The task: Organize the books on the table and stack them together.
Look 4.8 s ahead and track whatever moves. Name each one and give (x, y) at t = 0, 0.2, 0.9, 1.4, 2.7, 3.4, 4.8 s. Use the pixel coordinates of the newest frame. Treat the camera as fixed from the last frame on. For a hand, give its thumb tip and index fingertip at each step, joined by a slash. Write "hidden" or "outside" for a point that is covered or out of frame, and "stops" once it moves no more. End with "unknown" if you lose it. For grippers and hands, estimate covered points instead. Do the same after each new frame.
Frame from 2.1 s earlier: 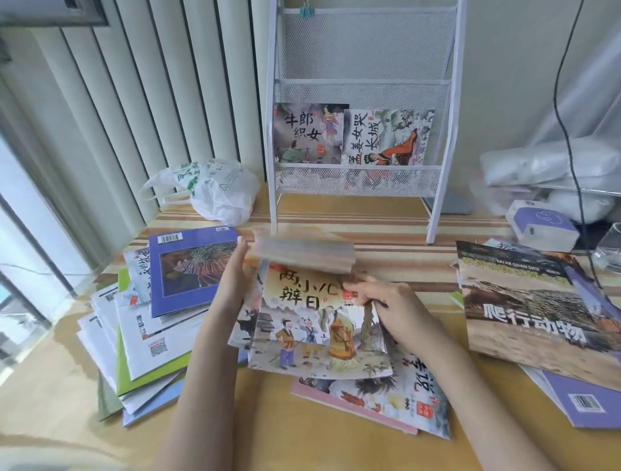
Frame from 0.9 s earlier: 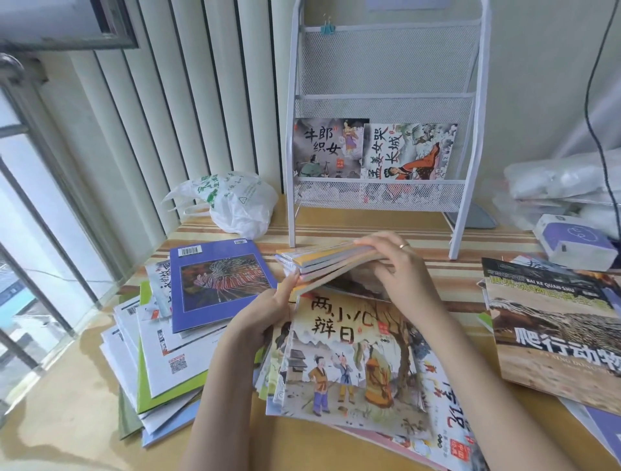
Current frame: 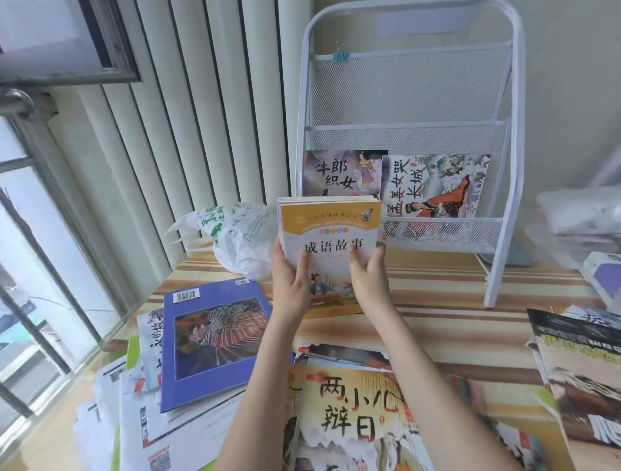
stack of picture books with tan 两小儿辩日 cover: (357, 427) (357, 427) (357, 427) (350, 449) (398, 419) (328, 392) outside
年的传说 picture book with orange beast: (505, 442) (505, 442) (505, 442) (505, 442) (505, 442) (472, 426) (286, 391)
哪吒闹海 picture book with blue waves: hidden hidden hidden hidden hidden outside (414, 424)
left hand: (305, 248)/(293, 235) (304, 266)/(294, 254) (299, 316)/(289, 296) (333, 374)/(300, 372) (367, 364)/(355, 366) (292, 338)/(287, 351) (272, 391)/(239, 371)
right hand: (348, 245)/(363, 237) (342, 259)/(355, 263) (401, 326)/(421, 299) (387, 446)/(418, 378) (471, 392)/(456, 345) (524, 348)/(514, 349) (433, 422)/(483, 386)

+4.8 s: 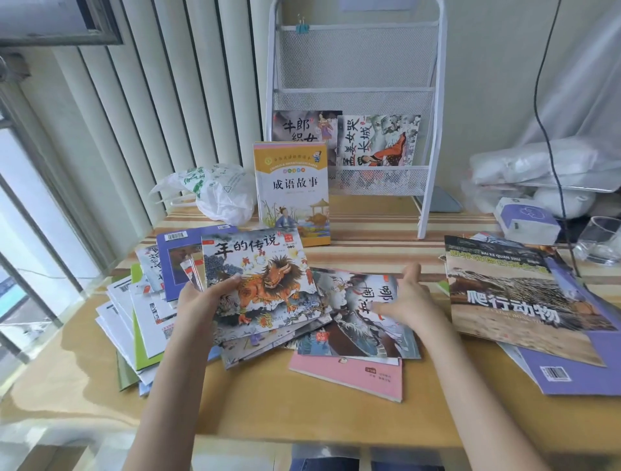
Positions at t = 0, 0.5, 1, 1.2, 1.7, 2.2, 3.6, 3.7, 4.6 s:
stack of picture books with tan 两小儿辩日 cover: (267, 342) (264, 336) (264, 337) (261, 341) (253, 351) (257, 353) (242, 358) (241, 358) (357, 227)
年的传说 picture book with orange beast: (260, 282) (261, 272) (232, 274) hidden hidden hidden hidden hidden hidden
哪吒闹海 picture book with blue waves: (357, 316) (365, 291) (297, 257) (262, 285) (245, 293) (247, 294) hidden hidden hidden
愚公移山 picture book with two old men: hidden (357, 345) (357, 345) (357, 345) (341, 320) (345, 304) (222, 296) (224, 298) (360, 269)
left hand: (249, 274)/(225, 279) (244, 263)/(212, 253) (249, 267)/(226, 252) (218, 241)/(230, 249) (215, 268)/(205, 269) (216, 272)/(212, 276) unknown
right hand: (366, 303)/(401, 279) (388, 257)/(392, 264) (292, 189)/(279, 187) (254, 224)/(245, 215) (333, 305)/(353, 266) (341, 266)/(358, 252) (176, 272)/(176, 267) (180, 262)/(174, 250) (430, 214)/(380, 224)

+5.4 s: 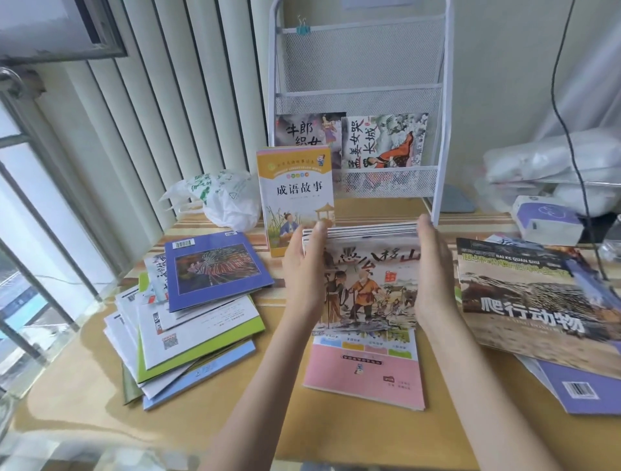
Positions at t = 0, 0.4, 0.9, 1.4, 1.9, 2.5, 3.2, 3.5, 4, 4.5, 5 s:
stack of picture books with tan 两小儿辩日 cover: (367, 231) (367, 222) (355, 260) (346, 287) (370, 352) (402, 348) (402, 348) (402, 348) (406, 343) (410, 340) (337, 344)
愚公移山 picture book with two old men: (369, 284) (368, 284) (388, 297) (390, 294) (377, 305) (345, 344) (350, 334) (350, 304) (337, 302) (354, 301) (351, 300)
pink idiom story book: (366, 359) (366, 359) (366, 359) (331, 319) (298, 206) (373, 278) (375, 231) (331, 184) (295, 201) (301, 201) (301, 201)
left hand: (324, 223)/(325, 218) (352, 261)/(332, 267) (322, 287)/(324, 287) (303, 263)/(307, 270) (251, 208)/(251, 204) (369, 290)/(378, 282) (335, 369)/(342, 304) (363, 325)/(338, 280) (335, 376)/(337, 286) (353, 358)/(339, 299) (332, 267)/(317, 282)
right hand: (416, 216)/(406, 218) (388, 260)/(392, 256) (415, 272)/(421, 276) (414, 273)/(416, 275) (401, 280)/(417, 278) (457, 240)/(414, 277) (404, 258)/(399, 245) (368, 217)/(367, 202) (326, 230)/(337, 233) (383, 258)/(394, 252) (385, 290)/(404, 261)

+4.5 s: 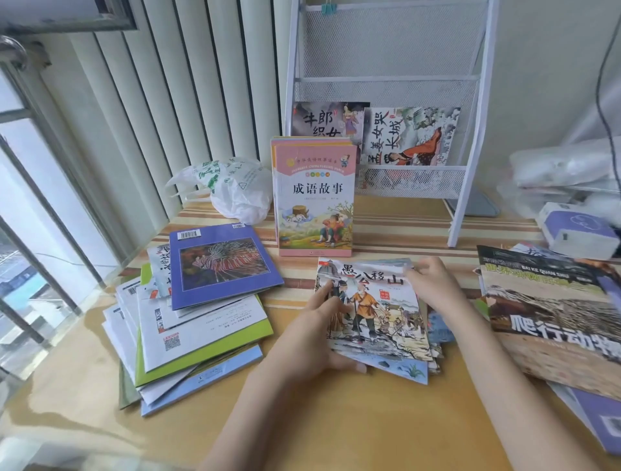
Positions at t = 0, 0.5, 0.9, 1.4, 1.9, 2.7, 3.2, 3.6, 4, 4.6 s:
stack of picture books with tan 两小儿辩日 cover: (432, 357) (351, 355) (362, 359) (368, 365) (360, 361) (360, 361) (360, 361) hidden hidden hidden
愚公移山 picture book with two old men: (373, 311) (370, 310) (381, 306) (375, 307) (365, 310) (382, 326) stops
blue aquatic animals book with lionfish on back: (223, 263) (223, 263) (223, 263) (223, 263) (222, 263) (224, 185) (395, 248) (429, 282) (441, 307) (455, 362)
brown reptile book: (555, 316) (555, 316) (555, 316) (555, 316) (555, 316) (555, 316) (555, 316) (566, 317) (488, 247) (432, 295)
bird book with woodpecker cover and purple back: (600, 413) (600, 413) (600, 413) (600, 413) (600, 413) (600, 413) (600, 413) (600, 413) (600, 413) outside
left hand: (368, 372)/(353, 306) (350, 273)/(329, 284) (365, 292)/(341, 299) (354, 313)/(312, 270) (250, 282)/(222, 267) (175, 98)/(134, 134) (370, 241)/(369, 236) (404, 272)/(378, 224) (407, 247)/(428, 268) (408, 284)/(401, 235)
right hand: (402, 263)/(413, 257) (403, 297)/(424, 268) (409, 292)/(427, 266) (412, 282)/(423, 260) (390, 278)/(386, 261) (284, 209)/(287, 209) (454, 259)/(449, 253) (484, 355)/(514, 307) (503, 288)/(484, 286) (607, 366)/(583, 338)

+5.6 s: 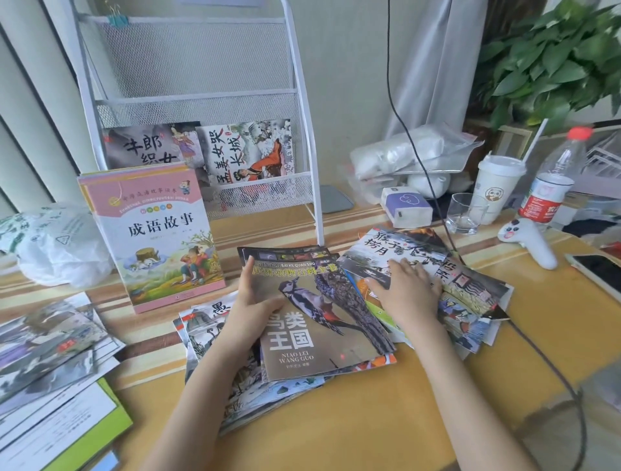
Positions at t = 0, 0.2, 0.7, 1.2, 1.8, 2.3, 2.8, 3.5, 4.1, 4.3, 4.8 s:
blue aquatic animals book with lionfish on back: (364, 365) (363, 365) (328, 259) (282, 122) hidden hidden hidden hidden hidden hidden hidden
bird book with woodpecker cover and purple back: (320, 316) (317, 316) (311, 316) (300, 234) (288, 184) (286, 197) stops
bunch of picture books with 猴子捞月 monkey cover: (427, 277) (427, 276) (439, 287) (445, 287) (445, 287) (445, 287) (436, 281) (438, 290) (440, 295) (428, 289) (408, 289)
left hand: (284, 299)/(261, 254) (284, 297)/(269, 265) (283, 292)/(253, 246) (267, 258)/(246, 218) (265, 212)/(256, 214) (265, 225)/(243, 225) (297, 286)/(275, 282) (405, 296)/(375, 263) (412, 303)/(397, 265) (399, 286)/(388, 255) (394, 281)/(392, 286)
right hand: (366, 274)/(392, 258) (365, 279)/(386, 265) (393, 282)/(398, 286) (331, 232)/(331, 233) (310, 200)/(329, 194) (312, 215)/(337, 194) (371, 305)/(391, 267) (440, 307)/(466, 279) (435, 314)/(454, 292) (429, 312)/(440, 296) (429, 305)/(464, 276)

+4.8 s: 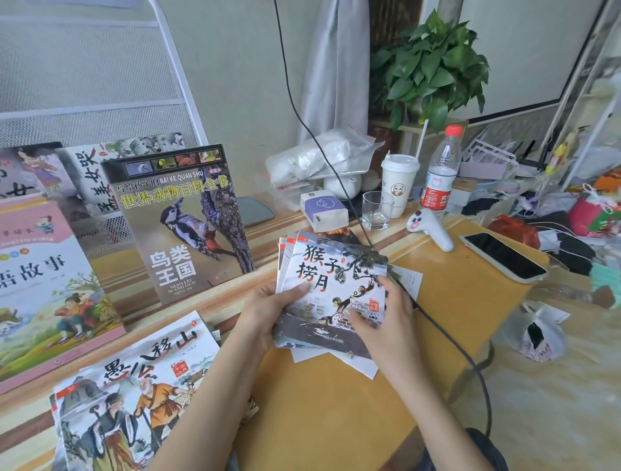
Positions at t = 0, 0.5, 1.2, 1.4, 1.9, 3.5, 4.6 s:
bunch of picture books with 猴子捞月 monkey cover: (330, 294) (338, 285) (307, 286) (297, 272) (255, 287) (261, 283) (175, 253)
orange carnivore animals book: (340, 237) (340, 237) (340, 237) (340, 237) (332, 273) (329, 359) (197, 178)
left hand: (311, 291)/(311, 296) (290, 275)/(295, 273) (295, 281)/(291, 272) (282, 272)/(278, 263) (248, 273)/(236, 286) (240, 267)/(248, 267) (149, 250)/(152, 251)
right hand: (347, 308)/(376, 274) (371, 277)/(369, 272) (356, 273)/(358, 254) (383, 270)/(384, 257) (338, 311)/(346, 284) (355, 268)/(356, 259) (234, 188)/(241, 184)

